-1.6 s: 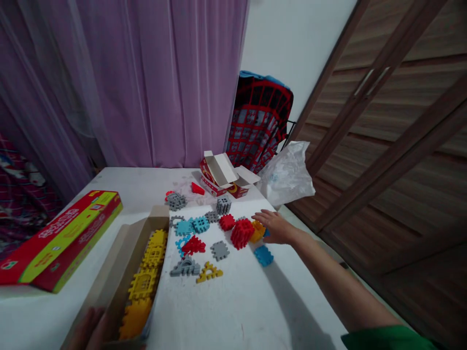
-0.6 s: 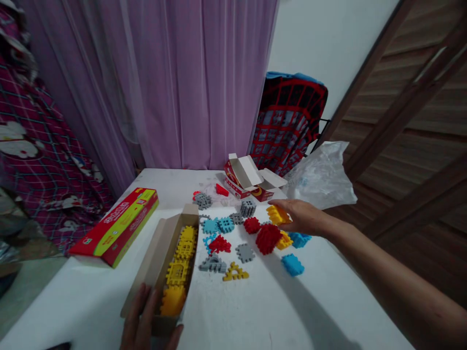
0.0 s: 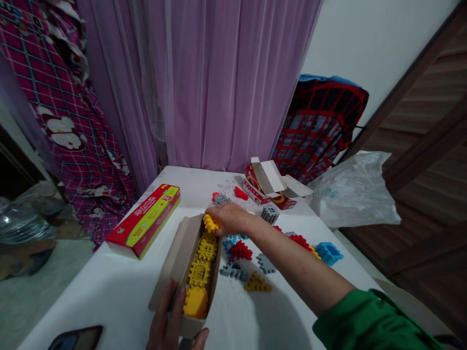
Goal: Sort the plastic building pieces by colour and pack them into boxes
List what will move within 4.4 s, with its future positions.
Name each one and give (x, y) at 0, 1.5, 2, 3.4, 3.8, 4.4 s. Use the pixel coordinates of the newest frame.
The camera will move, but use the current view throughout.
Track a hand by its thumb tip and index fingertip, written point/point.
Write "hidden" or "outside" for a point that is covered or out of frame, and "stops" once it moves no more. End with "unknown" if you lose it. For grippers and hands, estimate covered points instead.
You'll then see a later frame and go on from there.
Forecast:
stack of yellow square pieces: (212, 224) (212, 232) stops
right hand: (217, 233)/(209, 219) (214, 246)/(210, 224) (215, 246)/(215, 229) (313, 263)/(304, 246) (312, 260)/(304, 245) (328, 246)/(321, 229)

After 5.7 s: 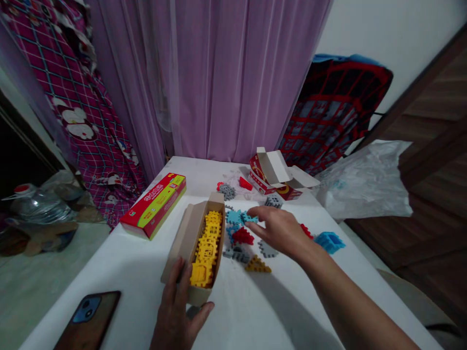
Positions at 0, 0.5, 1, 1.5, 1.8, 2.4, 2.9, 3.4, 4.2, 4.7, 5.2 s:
yellow square piece: (310, 244) (310, 244) (308, 246) (308, 246) (306, 248) (324, 216) (211, 205) (215, 209) (212, 217) hidden hidden
yellow triangular pieces: (258, 265) (258, 265) (258, 265) (258, 265) (258, 265) (258, 265) (258, 265) (258, 265) (258, 265) (249, 263) (235, 233)
right hand: (247, 222)/(247, 216) (319, 250)/(306, 236) (311, 251)/(304, 242) (308, 250)/(306, 242) (308, 251)/(305, 242) (327, 225)/(319, 210) (213, 216)/(214, 200) (218, 219)/(218, 203) (251, 227)/(247, 231) (261, 274)/(254, 261) (247, 241)/(239, 228)

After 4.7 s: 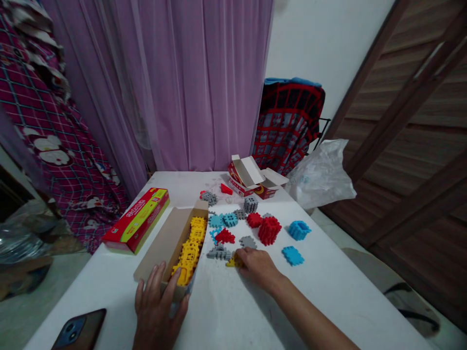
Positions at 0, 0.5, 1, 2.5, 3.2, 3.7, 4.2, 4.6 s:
yellow triangular pieces: (233, 261) (215, 232) (194, 234) hidden hidden hidden hidden hidden
left hand: (179, 291)/(180, 270) (181, 293)/(172, 269) (180, 296)/(170, 271) (130, 287)/(122, 279) (147, 265)/(145, 260) (142, 264)/(134, 255) (138, 256)/(126, 242) (138, 255)/(120, 234)
right hand: (244, 268)/(238, 258) (225, 238)/(218, 228) (200, 238)/(190, 232) (221, 219)/(216, 215) (218, 228)/(213, 223) (215, 221)/(210, 212) unknown

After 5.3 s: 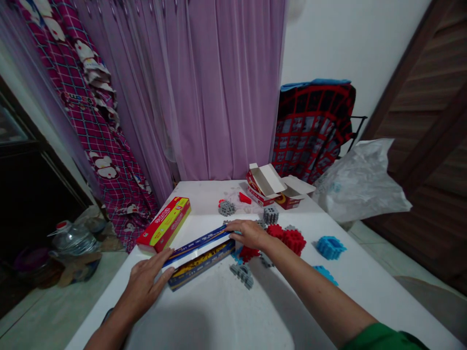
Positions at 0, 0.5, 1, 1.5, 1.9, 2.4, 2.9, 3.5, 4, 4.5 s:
blue cardboard box: (201, 258) (201, 257) (200, 256) (200, 254) (204, 254) (193, 232) (201, 195) (202, 201) (198, 202) (198, 202)
left hand: (168, 270)/(172, 251) (173, 266)/(177, 252) (171, 272)/(182, 257) (180, 274)/(184, 250) (183, 270)/(185, 246) (181, 244)/(177, 229) (201, 196)/(192, 190) (204, 204)/(196, 202) (252, 183)/(252, 185) (260, 179)/(258, 183)
right hand: (229, 236)/(221, 232) (228, 238)/(221, 234) (231, 242)/(223, 239) (233, 244)/(224, 239) (250, 248)/(240, 243) (252, 246)/(240, 242) (277, 226)/(268, 220) (303, 216)/(295, 209) (349, 208)/(341, 201) (352, 208)/(341, 200)

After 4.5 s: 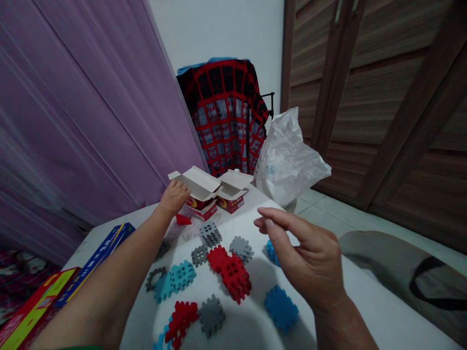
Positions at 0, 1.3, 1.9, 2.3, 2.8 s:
red cardboard box with open flaps: (196, 189) outside outside outside outside
left hand: (187, 194)/(189, 200) outside outside outside outside
right hand: (271, 222)/(256, 213) (294, 286)/(276, 258) outside outside (213, 332)/(215, 299)

